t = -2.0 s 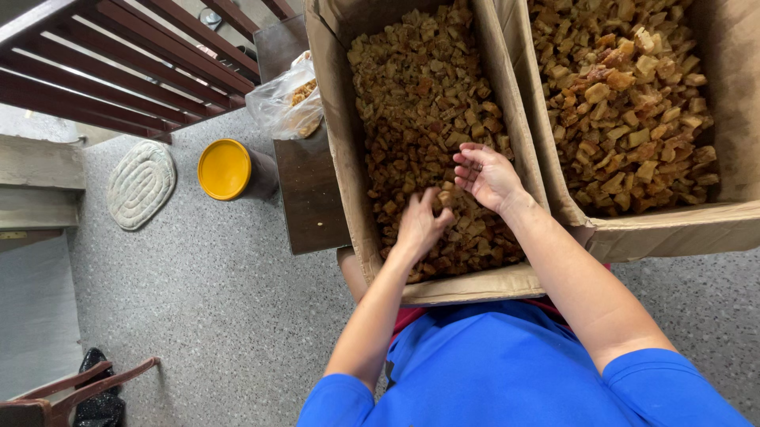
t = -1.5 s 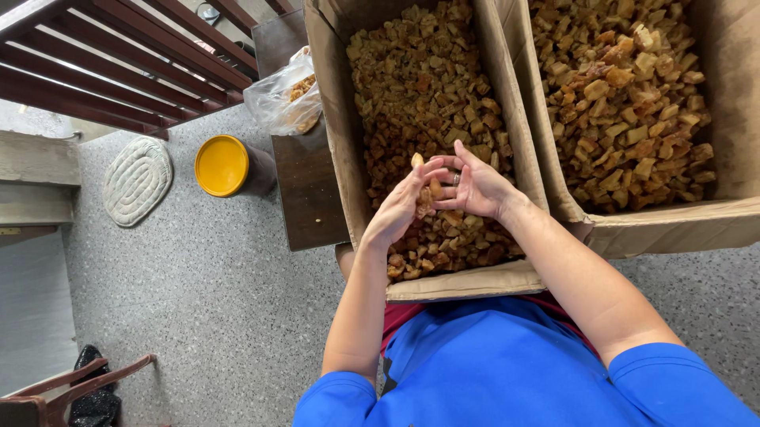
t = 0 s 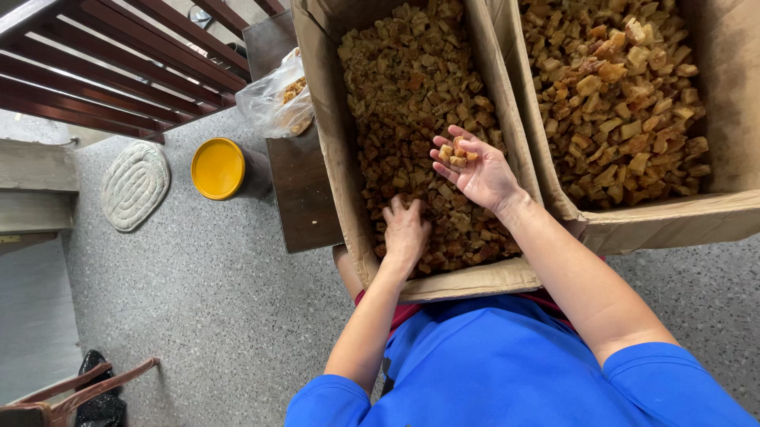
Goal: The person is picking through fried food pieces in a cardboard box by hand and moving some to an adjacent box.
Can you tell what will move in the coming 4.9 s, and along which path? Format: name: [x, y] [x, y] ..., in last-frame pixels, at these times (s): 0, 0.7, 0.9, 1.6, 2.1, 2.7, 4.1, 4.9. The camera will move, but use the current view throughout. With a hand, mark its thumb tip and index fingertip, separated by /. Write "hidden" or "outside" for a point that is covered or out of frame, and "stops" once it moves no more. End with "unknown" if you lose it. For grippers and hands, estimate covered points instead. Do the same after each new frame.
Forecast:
handful of golden fried pieces: [456, 153] [448, 188] [444, 195] [459, 192] [457, 197] [453, 207] [462, 205] [459, 204]
left hand: [426, 226]/[418, 204] [434, 193]/[439, 180] [437, 194]/[429, 170] [449, 224]/[447, 206] [452, 215]/[450, 202] [417, 190]/[435, 185] [453, 199]/[449, 180] [420, 194]/[429, 179]
right hand: [465, 140]/[451, 130] [455, 158]/[440, 167] [454, 169]/[442, 176] [478, 167]/[451, 173] [477, 167]/[447, 173] [470, 173]/[439, 181] [480, 171]/[443, 179] [470, 185]/[450, 183]

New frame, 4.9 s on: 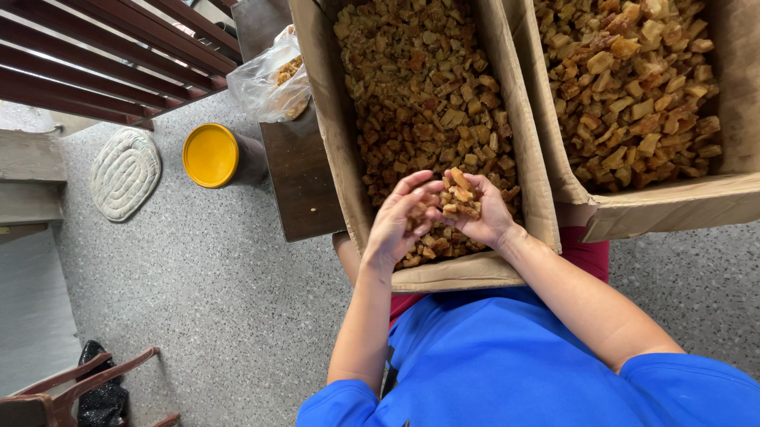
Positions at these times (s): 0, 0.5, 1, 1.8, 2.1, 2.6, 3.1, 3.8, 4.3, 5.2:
left hand: [420, 188]/[428, 172] [472, 194]/[480, 174] [432, 180]/[435, 161] [444, 197]/[436, 159] [431, 200]/[431, 180] [416, 185]/[422, 174] [396, 176]/[395, 166] [470, 191]/[446, 150] [430, 204]/[401, 180] [390, 161]/[406, 147]
right hand: [470, 177]/[450, 175] [472, 168]/[448, 171] [474, 170]/[451, 173] [475, 171]/[450, 172] [473, 168]/[451, 172] [474, 170]/[449, 171] [477, 166]/[454, 166] [572, 96]/[564, 88] [474, 112]/[467, 107] [469, 120]/[453, 128]

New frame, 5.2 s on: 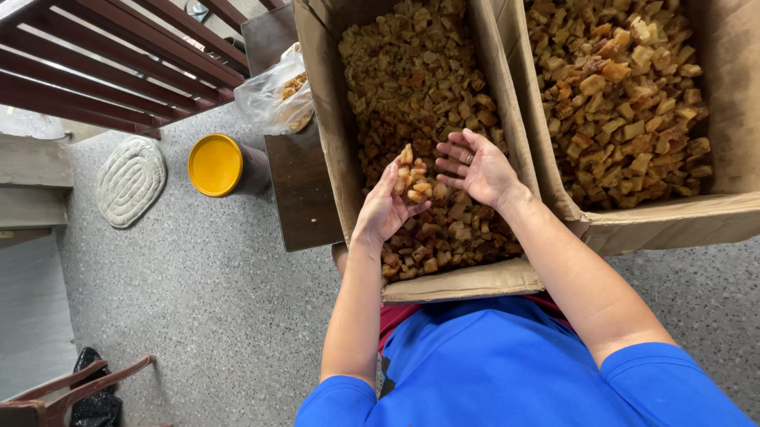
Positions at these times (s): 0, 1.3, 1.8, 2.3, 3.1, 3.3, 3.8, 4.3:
handful of golden fried pieces: [412, 178] [450, 161] [448, 168] [451, 165] [479, 147] [476, 150] [440, 185] [438, 184]
left hand: [391, 168]/[407, 155] [444, 179]/[429, 169] [422, 171]/[428, 161] [420, 167]/[416, 148] [439, 233]/[434, 205] [406, 214]/[406, 194] [423, 181]/[424, 156] [395, 167]/[409, 163]
right hand: [468, 131]/[452, 138] [480, 129]/[437, 137] [484, 127]/[436, 139] [486, 129]/[440, 138] [497, 123]/[481, 124] [489, 123]/[469, 122] [453, 146]/[428, 160] [434, 173]/[426, 166]

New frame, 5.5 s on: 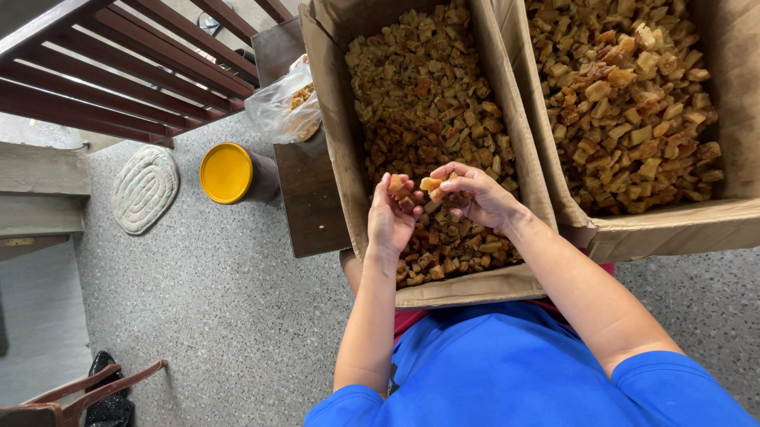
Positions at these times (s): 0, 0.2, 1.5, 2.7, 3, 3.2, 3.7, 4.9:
left hand: [385, 175]/[403, 179] [411, 189]/[416, 179] [434, 193]/[430, 178] [410, 182]/[421, 174] [390, 184]/[401, 172] [418, 183]/[431, 167] [383, 180]/[395, 170] [496, 133]/[476, 91]
right hand: [444, 184]/[437, 176] [445, 185]/[438, 173] [445, 174]/[440, 176] [439, 181]/[429, 174] [454, 168]/[443, 169] [462, 155]/[438, 167] [463, 155]/[443, 168] [509, 146]/[506, 140]

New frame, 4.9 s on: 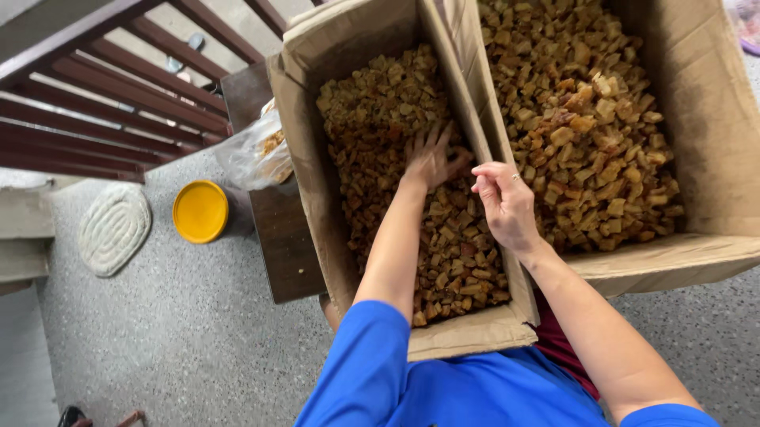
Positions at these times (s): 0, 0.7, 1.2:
left hand: [472, 158]/[450, 118] [437, 239]/[435, 210] [404, 215]/[399, 190]
right hand: [481, 180]/[478, 173] [468, 159]/[459, 155] [429, 185]/[407, 206]

